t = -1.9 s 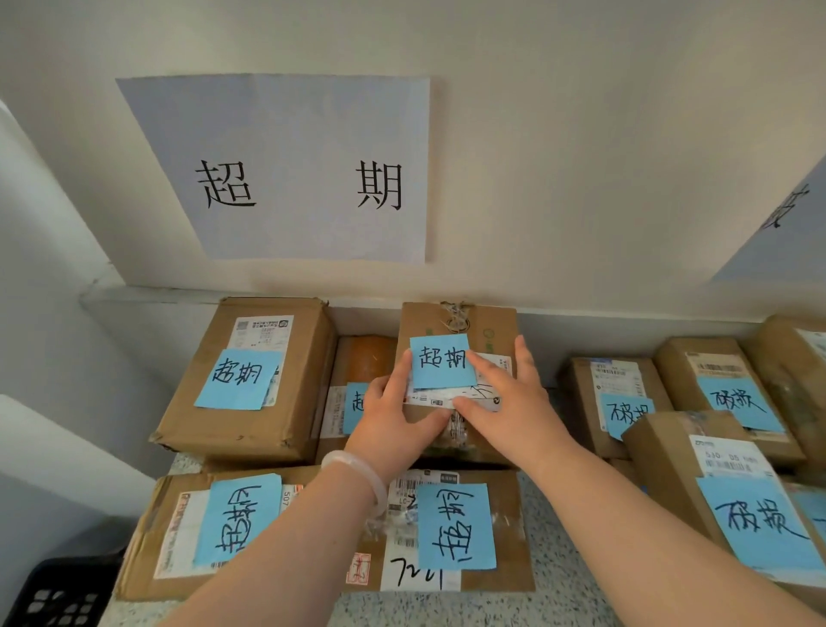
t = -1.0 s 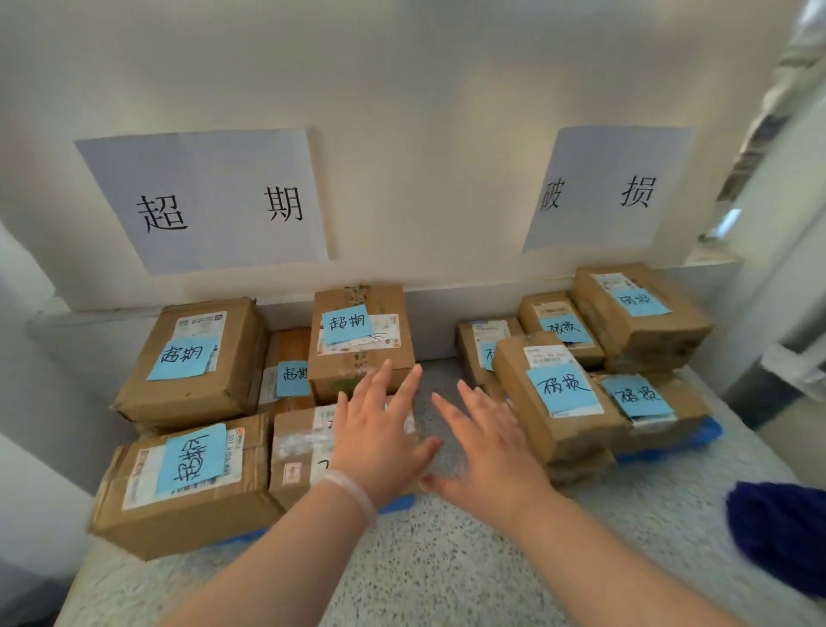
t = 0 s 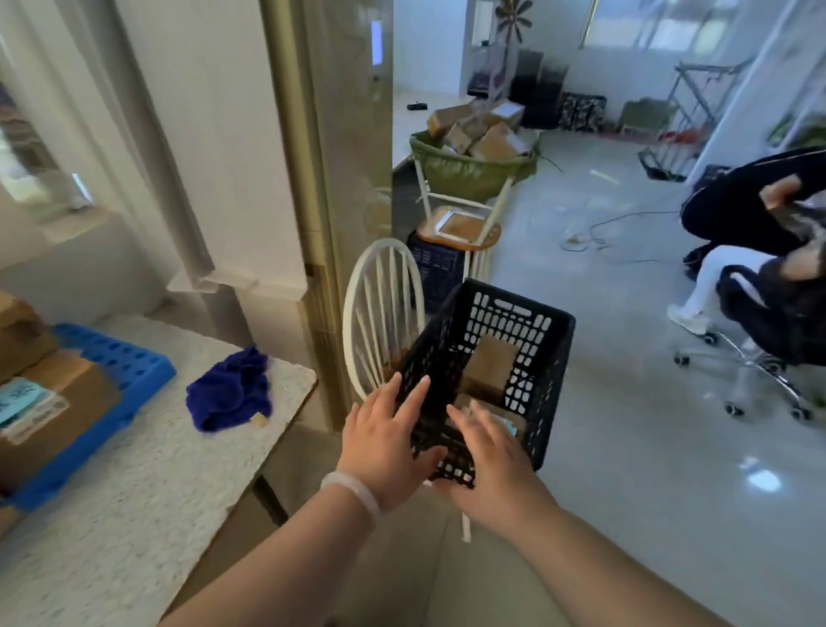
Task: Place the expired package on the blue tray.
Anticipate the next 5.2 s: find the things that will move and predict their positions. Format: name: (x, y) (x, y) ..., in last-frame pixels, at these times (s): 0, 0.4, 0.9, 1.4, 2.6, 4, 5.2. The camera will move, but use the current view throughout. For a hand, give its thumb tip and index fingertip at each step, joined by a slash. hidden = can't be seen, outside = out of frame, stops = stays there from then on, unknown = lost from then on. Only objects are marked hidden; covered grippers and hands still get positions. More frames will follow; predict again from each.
small cardboard box with blue expired note and handwritten number: (493, 421) (493, 421) (493, 421) (485, 417) (470, 395) (93, 450) hidden
left hand: (446, 443)/(425, 368) (477, 397)/(467, 344) (470, 399)/(476, 366) (482, 428)/(489, 397) (477, 414)/(457, 372) (154, 514)/(9, 434) unknown
right hand: (429, 476)/(449, 398) (490, 417)/(514, 370) (485, 399)/(508, 371) (485, 415)/(503, 392) (477, 409)/(487, 377) (138, 488)/(71, 417) unknown

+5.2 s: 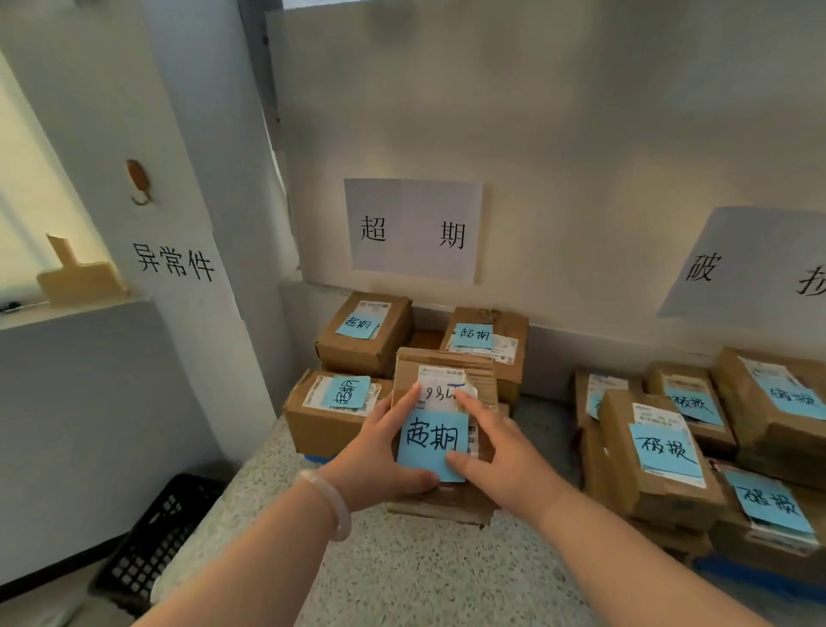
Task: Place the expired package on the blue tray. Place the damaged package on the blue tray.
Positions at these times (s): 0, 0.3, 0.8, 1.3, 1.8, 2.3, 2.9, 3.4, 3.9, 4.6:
small cardboard box with blue expired note and handwritten number: (443, 420) (394, 365) (371, 293) (378, 284) (375, 292) (375, 292) hidden hidden hidden hidden
left hand: (440, 477)/(422, 379) (384, 401)/(377, 330) (356, 309)/(354, 276) (365, 292)/(366, 267) (369, 302)/(358, 254) (492, 477)/(510, 390) unknown
right hand: (445, 451)/(455, 387) (392, 381)/(411, 333) (361, 305)/(385, 277) (369, 292)/(393, 271) (361, 332)/(395, 289) (459, 491)/(513, 422) unknown

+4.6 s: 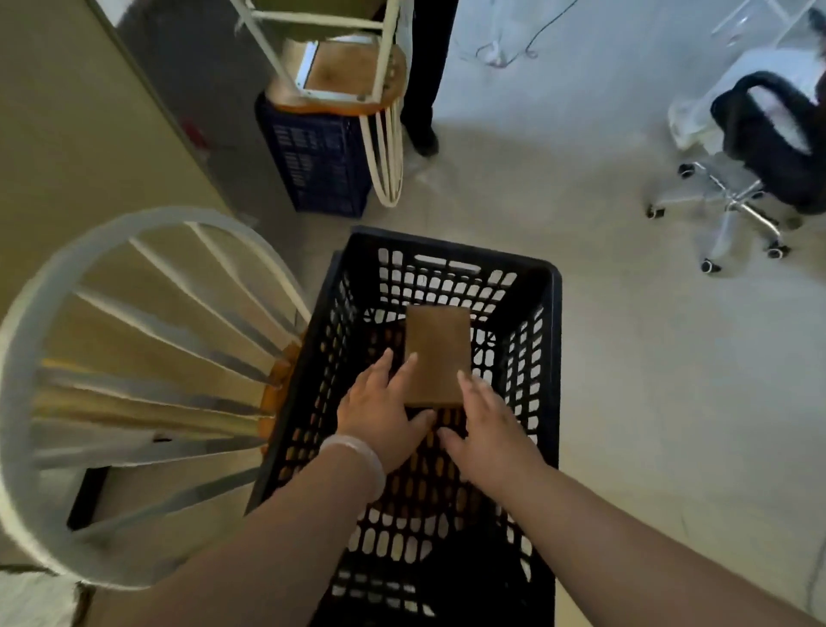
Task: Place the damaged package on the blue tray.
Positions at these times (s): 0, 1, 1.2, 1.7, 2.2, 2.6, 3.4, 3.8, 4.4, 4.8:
cardboard box with blue damaged note: (438, 356) (403, 329) (393, 342) (348, 421) (170, 624) outside outside outside outside outside
left hand: (433, 405)/(412, 344) (441, 363)/(373, 322) (419, 382)/(344, 322) (305, 499)/(229, 381) outside unknown
right hand: (437, 425)/(463, 364) (437, 345)/(438, 326) (432, 367)/(449, 333) (345, 540)/(397, 433) outside/(295, 605) outside outside outside outside unknown

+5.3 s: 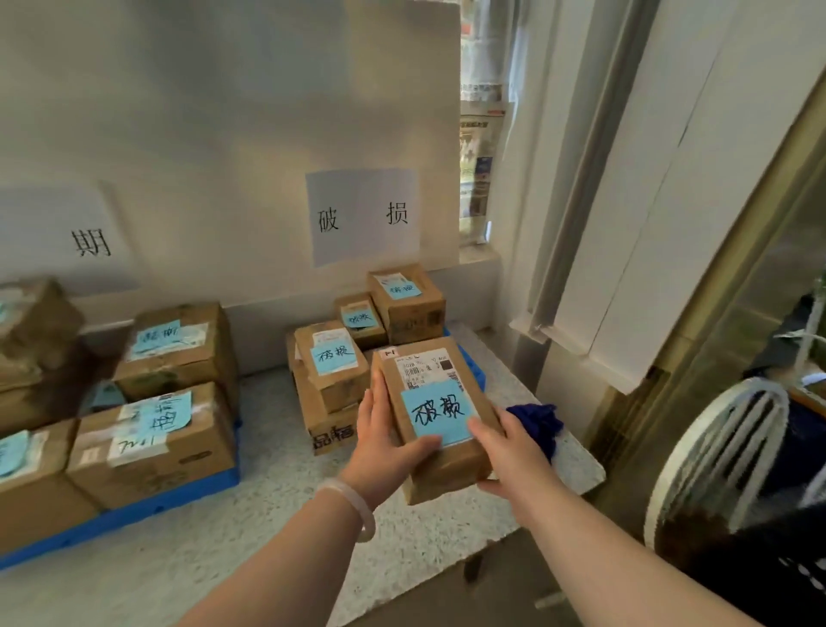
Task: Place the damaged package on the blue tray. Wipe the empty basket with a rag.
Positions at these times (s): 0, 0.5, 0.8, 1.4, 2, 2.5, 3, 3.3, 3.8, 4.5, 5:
cardboard box with blue damaged note: (436, 414) (406, 356) (406, 312) (411, 257) (403, 256) (404, 265) stops
left hand: (445, 433)/(378, 364) (403, 381)/(375, 325) (415, 337)/(382, 293) (422, 266)/(389, 244) (411, 262)/(383, 244) (417, 279)/(383, 249) (473, 405)/(451, 348) (583, 501)/(561, 423) outside outside outside/(811, 594)
right hand: (468, 418)/(479, 402) (426, 361)/(445, 321) (425, 319)/(429, 291) (428, 254)/(424, 239) (416, 249)/(414, 238) (426, 269)/(430, 243) (457, 424)/(473, 360) (563, 533)/(593, 453) outside outside outside

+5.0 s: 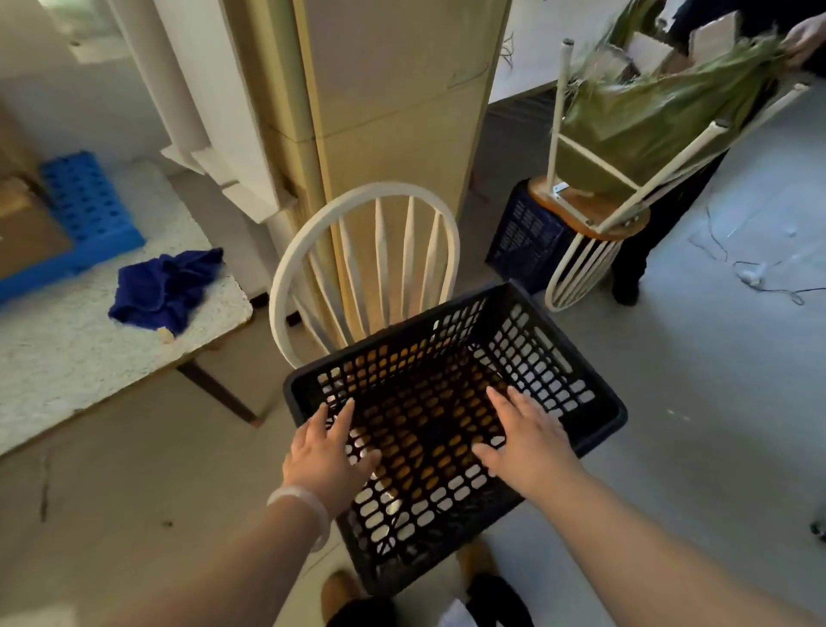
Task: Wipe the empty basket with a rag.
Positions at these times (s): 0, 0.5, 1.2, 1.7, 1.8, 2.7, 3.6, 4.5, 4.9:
black plastic basket: (445, 427) (458, 423) (442, 427) (253, 534) (182, 591) outside outside outside outside
dark blue rag: (164, 291) (164, 291) (164, 291) (164, 291) (164, 291) (164, 291) (164, 291) (167, 278) (199, 298)
left hand: (377, 443)/(346, 392) (368, 456)/(309, 432) (327, 475)/(271, 470) outside outside unknown
right hand: (472, 437)/(492, 378) (540, 371)/(549, 324) (526, 351)/(531, 338) (356, 382)/(378, 357) (299, 405)/(326, 384) outside outside (74, 309)/(100, 269) (138, 305)/(129, 272)

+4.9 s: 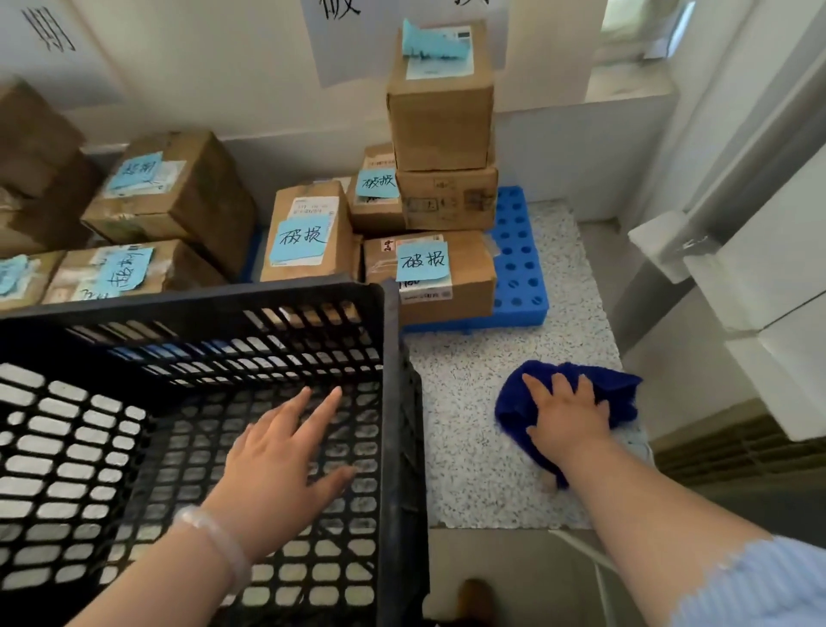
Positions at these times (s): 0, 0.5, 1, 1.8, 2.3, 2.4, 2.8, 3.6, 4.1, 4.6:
dark blue rag: (565, 411) (530, 392) (280, 347) (61, 342) (99, 358) (137, 355) (377, 341) (175, 368) (187, 389) (398, 351)
left hand: (357, 455)/(334, 374) (310, 451)/(291, 365) (60, 431)/(53, 348) outside outside outside outside outside outside outside
right hand: (531, 423)/(531, 371) (546, 382)/(549, 353) (213, 322)/(227, 277) (17, 390)/outside (103, 389)/(79, 357) (128, 381)/(109, 354) (338, 343)/(364, 317) (149, 362)/(202, 369) (172, 373)/(185, 370) (361, 354)/(399, 360)

